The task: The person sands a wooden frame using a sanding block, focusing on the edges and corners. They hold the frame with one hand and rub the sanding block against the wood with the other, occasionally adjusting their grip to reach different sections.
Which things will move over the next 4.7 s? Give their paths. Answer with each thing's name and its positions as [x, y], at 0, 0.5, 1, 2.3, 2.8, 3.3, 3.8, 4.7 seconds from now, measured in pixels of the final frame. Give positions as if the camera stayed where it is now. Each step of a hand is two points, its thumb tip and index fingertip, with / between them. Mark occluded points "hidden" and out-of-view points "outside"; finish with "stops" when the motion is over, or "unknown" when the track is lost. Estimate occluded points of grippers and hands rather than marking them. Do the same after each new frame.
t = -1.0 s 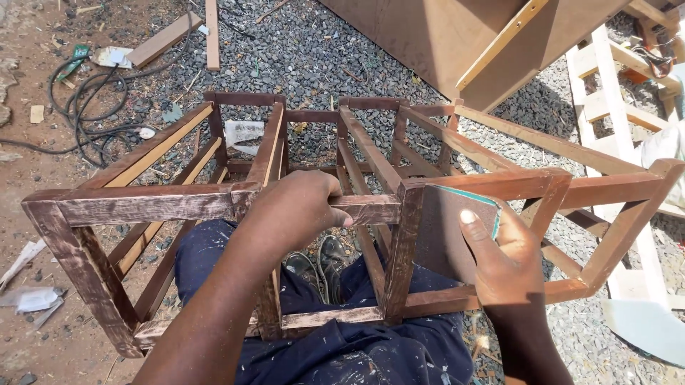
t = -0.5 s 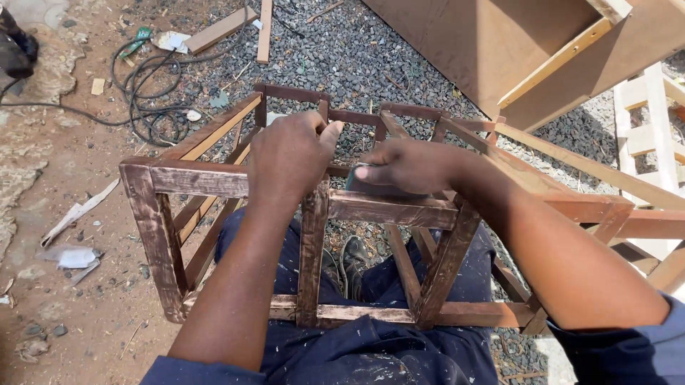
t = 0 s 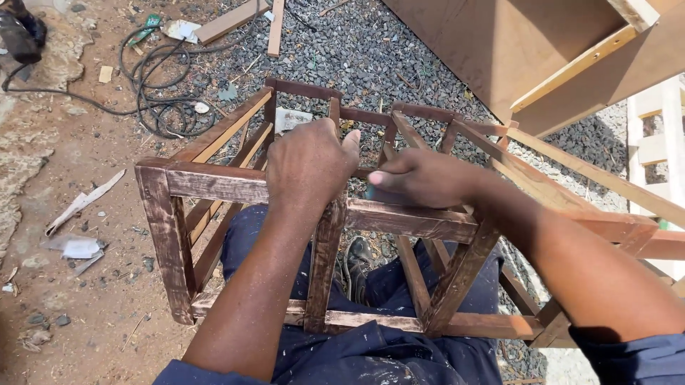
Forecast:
dark sanding block with teal edge: [398, 198] [377, 195] [425, 199] [373, 192] [415, 198] [439, 170] [463, 154] [445, 179]
left hand: [353, 137]/[332, 152] [339, 137]/[329, 148] [331, 133]/[329, 147] [337, 125]/[330, 145] [328, 129]/[325, 150] [374, 158]/[362, 181] [458, 220]/[464, 215] [445, 170]/[433, 177]
right hand: [380, 177]/[393, 204] [370, 180]/[375, 205] [398, 181]/[403, 210] [365, 179]/[379, 204] [398, 179]/[397, 203] [455, 129]/[447, 148] [495, 116]/[485, 130] [511, 130]/[499, 132]

